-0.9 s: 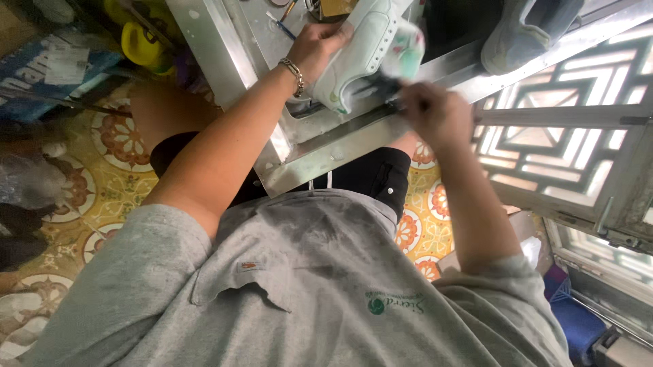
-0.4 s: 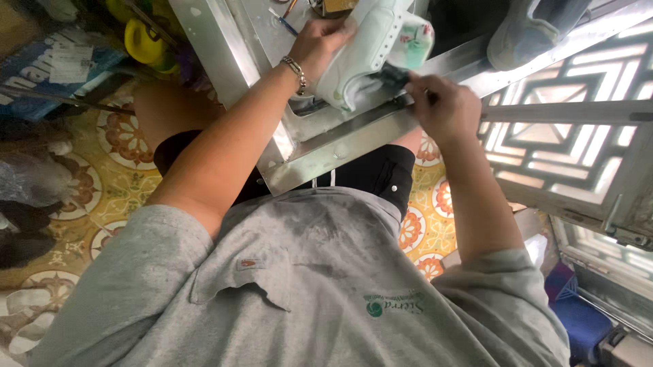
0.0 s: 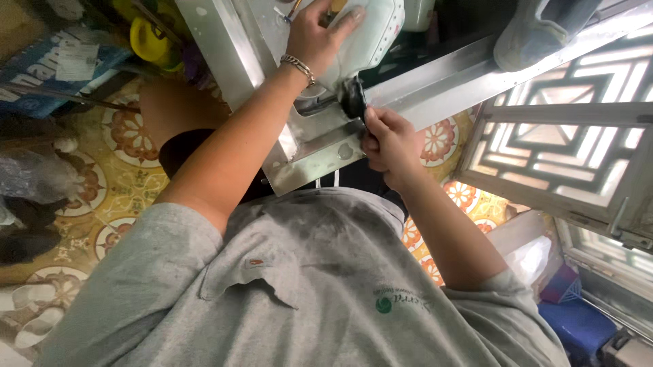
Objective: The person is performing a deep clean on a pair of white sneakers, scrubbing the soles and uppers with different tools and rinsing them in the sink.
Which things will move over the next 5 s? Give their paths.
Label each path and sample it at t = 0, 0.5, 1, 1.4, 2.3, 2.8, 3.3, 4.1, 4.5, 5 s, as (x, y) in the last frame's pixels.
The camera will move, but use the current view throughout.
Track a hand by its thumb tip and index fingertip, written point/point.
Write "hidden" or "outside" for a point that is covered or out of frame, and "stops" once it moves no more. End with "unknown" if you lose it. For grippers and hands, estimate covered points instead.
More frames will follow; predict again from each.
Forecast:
black scrub brush: (357, 104) (397, 60) (371, 79) (364, 87) (355, 102) (371, 77) (375, 59) (363, 91) (374, 67) (386, 57)
left hand: (360, 14)/(355, 10) (357, 13)/(358, 20) (356, 5)/(357, 3) (353, 5)/(346, 6) (343, 3)/(320, 33) outside/(325, 29) outside/(314, 24) (356, 7)/(349, 25) outside/(315, 28) outside/(314, 26)
right hand: (369, 109)/(371, 123) (393, 63)/(401, 84) (378, 78)/(387, 94) (378, 78)/(384, 96) (362, 105)/(361, 113) (384, 67)/(381, 74) (380, 61)/(378, 76) (376, 94)/(374, 108) (387, 63)/(387, 75) (397, 78)/(395, 66)

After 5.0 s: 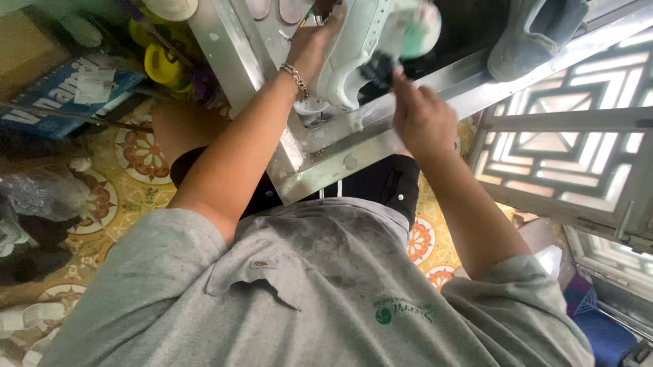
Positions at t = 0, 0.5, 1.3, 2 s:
white sneaker with green and red patterned tongue: (367, 43) (361, 35) outside outside
black scrub brush: (385, 71) (360, 89) (376, 90) hidden
left hand: (344, 13)/(317, 45) (333, 5)/(309, 37) outside outside
right hand: (396, 90)/(393, 79) (369, 93)/(362, 99) (376, 41)/(376, 37) (327, 70)/(330, 63)

